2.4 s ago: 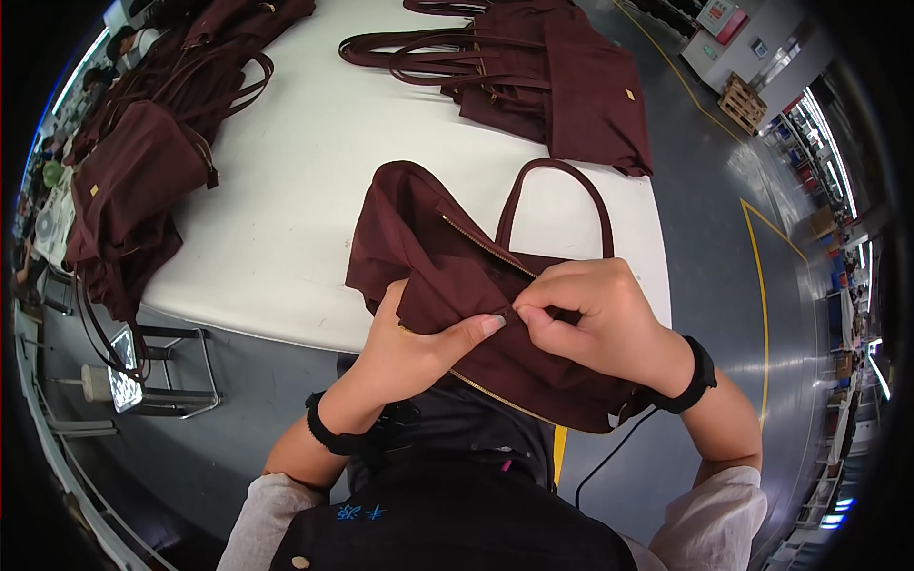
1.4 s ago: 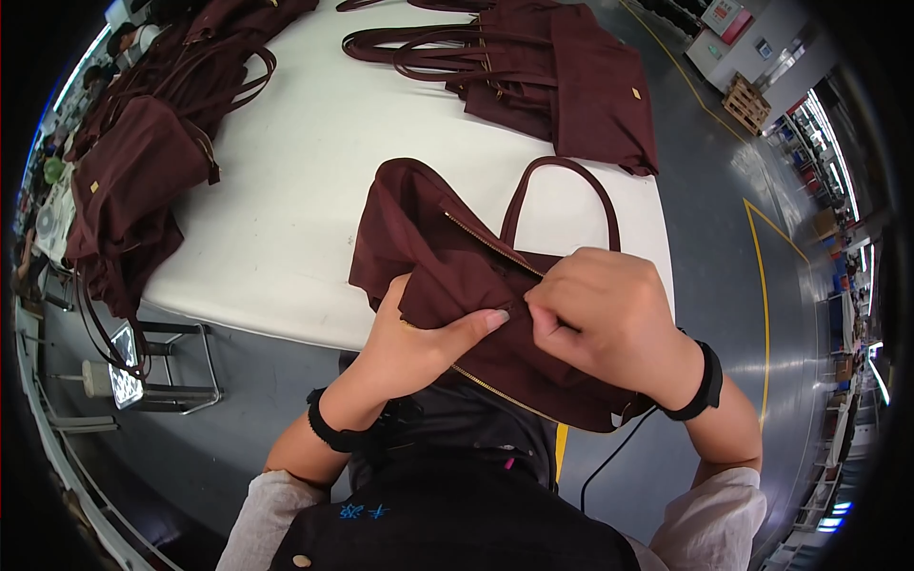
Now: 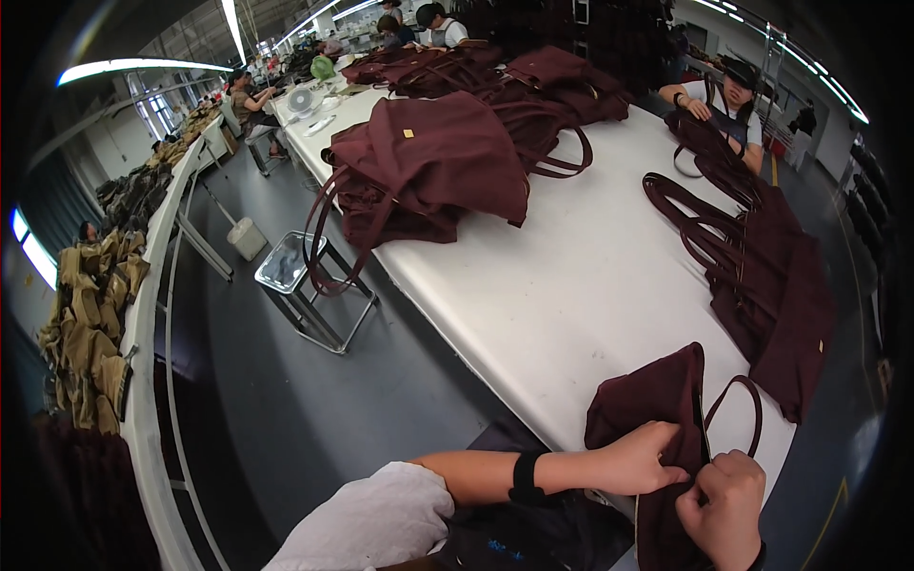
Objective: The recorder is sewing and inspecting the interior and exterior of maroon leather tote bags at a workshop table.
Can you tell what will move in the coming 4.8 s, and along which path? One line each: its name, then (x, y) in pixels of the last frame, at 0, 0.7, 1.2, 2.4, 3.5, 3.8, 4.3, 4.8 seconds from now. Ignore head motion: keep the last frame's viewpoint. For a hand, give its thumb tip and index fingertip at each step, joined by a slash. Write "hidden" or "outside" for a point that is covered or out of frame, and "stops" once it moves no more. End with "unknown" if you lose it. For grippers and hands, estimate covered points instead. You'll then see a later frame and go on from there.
maroon tote bag: (668, 435) (670, 457) (670, 465) (675, 459) (699, 407) (702, 400) (699, 412) (683, 414)
left hand: (684, 481)/(673, 443) (679, 465)/(680, 426) (671, 463)/(678, 441) (666, 464)/(685, 418) (690, 297)/(723, 331) (670, 246)/(727, 314) (669, 314)/(679, 318) (658, 462)/(650, 442)
right hand: (698, 489)/(709, 493) (733, 475)/(738, 475) (733, 478)/(731, 475) (740, 507)/(752, 486) (716, 482)/(777, 427) (748, 439)/(771, 402) (764, 427)/(754, 440) (772, 441)/(757, 441)

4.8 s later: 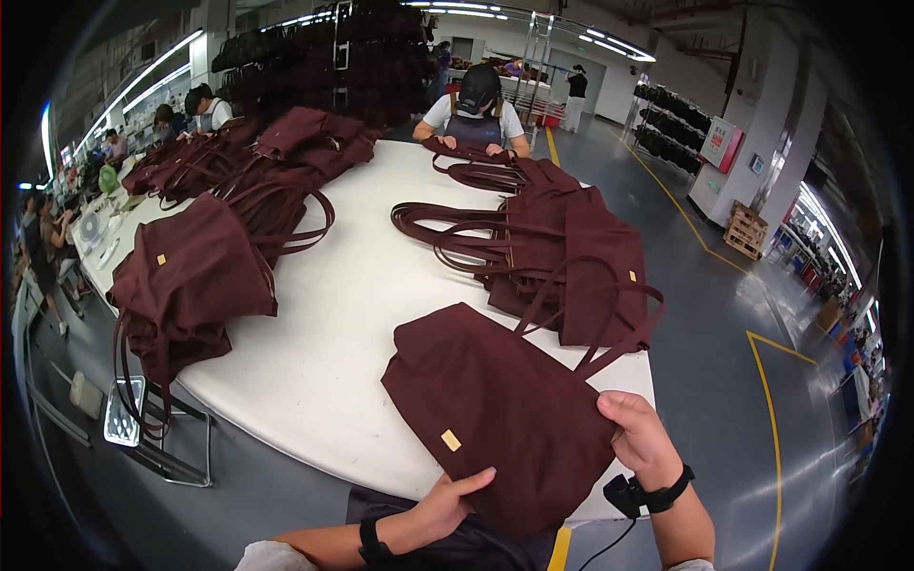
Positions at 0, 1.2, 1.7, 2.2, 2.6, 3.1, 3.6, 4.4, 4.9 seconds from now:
maroon tote bag: (500, 414) (404, 411) (412, 331) (194, 260) stops
maroon tote bag: (594, 271) (594, 271) (594, 271) (594, 271) (594, 271) (595, 273) (576, 332) (552, 446) (526, 446)
left hand: (493, 469)/(486, 451) (371, 480)/(377, 459) (356, 329)/(364, 303) (160, 260)/(165, 263) (175, 295)/(136, 273) (353, 404)/(346, 366) (389, 418)/(393, 397) (448, 482)/(451, 455) (481, 450)/(484, 450)
right hand: (602, 397)/(586, 404) (464, 473)/(464, 464) (503, 445)/(488, 423) (495, 471)/(487, 454) (573, 373)/(591, 330) (565, 335)/(584, 305) (568, 360)/(563, 352) (510, 444)/(494, 415) (514, 443)/(520, 431)

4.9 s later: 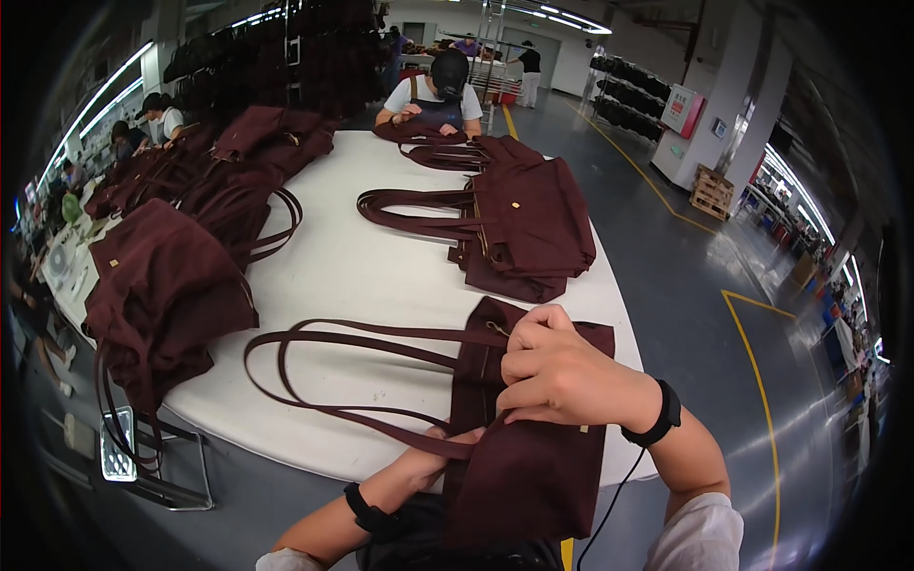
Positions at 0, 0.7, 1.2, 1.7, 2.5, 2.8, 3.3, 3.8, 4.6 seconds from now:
maroon tote bag: (528, 421) (492, 367) (497, 374) (486, 385) (482, 376) (488, 379) (505, 378) (512, 379) (477, 374)
left hand: (482, 431)/(484, 431) (411, 357)/(422, 351) (421, 356)/(438, 351) (438, 373)/(453, 362) (409, 384)/(417, 372) (434, 385)/(440, 367) (453, 399)/(462, 374) (470, 415)/(478, 387) (448, 435)/(456, 421)
right hand: (519, 420)/(524, 407) (596, 351)/(594, 340) (610, 354)/(599, 351) (534, 416)/(549, 362) (717, 315)/(710, 318) (643, 349)/(660, 312) (533, 437)/(538, 406) (543, 421)/(543, 393) (556, 394)/(532, 350)

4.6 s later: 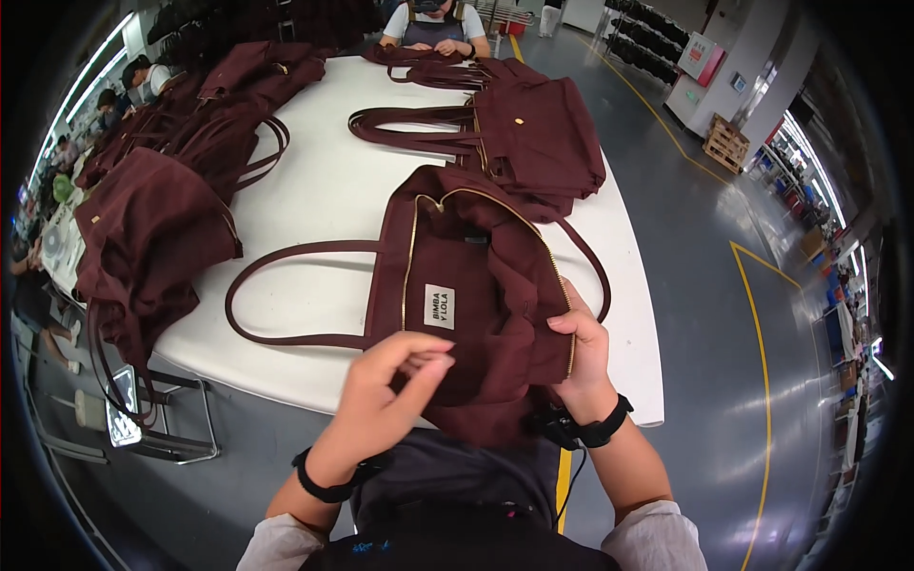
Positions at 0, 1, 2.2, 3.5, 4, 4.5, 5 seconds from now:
maroon tote bag: (468, 293) (457, 323) (453, 329) stops
left hand: (434, 363)/(443, 346) (520, 378)/(531, 347) (529, 372)/(532, 357) (516, 372)/(522, 361) (518, 376)/(525, 360) (510, 376)/(517, 363) (514, 376)/(520, 366)
right hand: (558, 321)/(532, 270) (555, 362)/(528, 306) (554, 368)/(527, 310) (542, 369)/(518, 311) stops

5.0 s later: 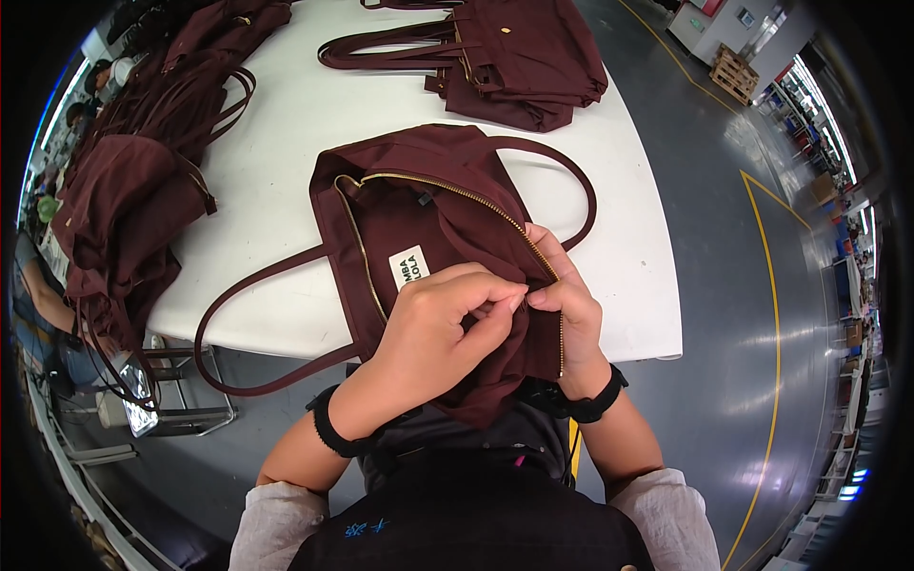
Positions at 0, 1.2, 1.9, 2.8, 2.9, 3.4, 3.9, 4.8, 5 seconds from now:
maroon tote bag: (436, 257) (431, 262) (434, 274) (471, 283) (472, 282) (441, 282) (456, 279) (454, 296) (455, 295)
left hand: (508, 307)/(514, 293) (503, 311)/(510, 298) (399, 314)/(332, 256) (395, 372)/(397, 316) (400, 383)/(407, 314) (405, 373)/(414, 288) (393, 358)/(401, 274) (339, 262)/(365, 252) (345, 268)/(374, 247)
right hand: (540, 299)/(508, 227) (532, 301)/(507, 226) (514, 295)/(514, 220) (600, 285)/(594, 205) (616, 285)/(602, 203) (590, 298)/(571, 216) (610, 292)/(588, 220) (626, 278)/(592, 243) (621, 278)/(594, 247)

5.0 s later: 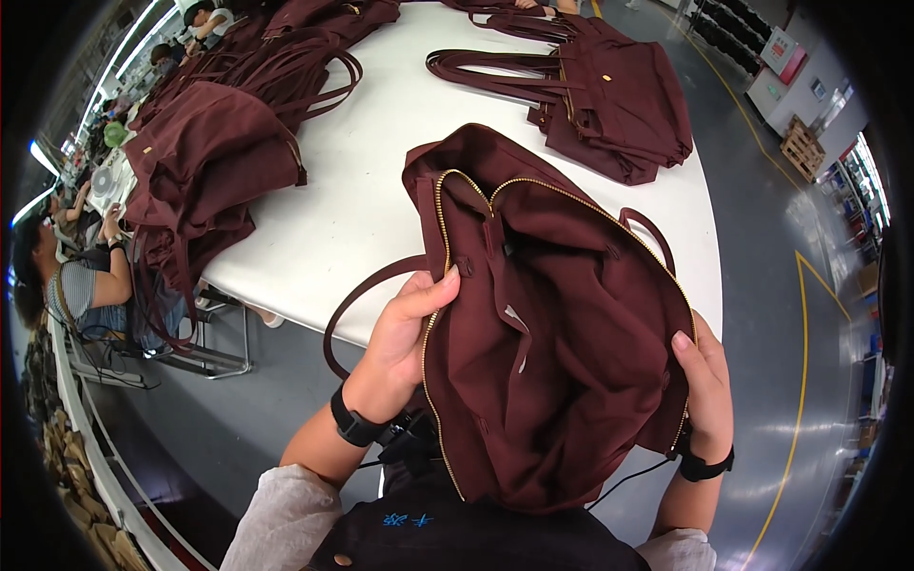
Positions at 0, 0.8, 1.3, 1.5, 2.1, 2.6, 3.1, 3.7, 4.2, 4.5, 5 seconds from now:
maroon tote bag: (546, 317) (558, 312) (564, 314) (565, 312) (563, 324) (560, 319) (554, 321) stops
left hand: (454, 268)/(479, 256) (492, 278)/(514, 251) (511, 278)/(531, 258) (512, 276)/(531, 261) (520, 290)/(538, 258) (532, 303)/(534, 260) (521, 300)/(534, 268) unknown
right hand: (686, 331)/(666, 301) (627, 277)/(616, 262) (638, 279)/(631, 260) (650, 280)/(653, 253) (565, 288)/(561, 287) (569, 302)/(566, 301) (556, 304)/(547, 301) (558, 299)/(546, 297) (553, 299)/(542, 299) (549, 296)/(538, 297) (558, 301)/(562, 279)

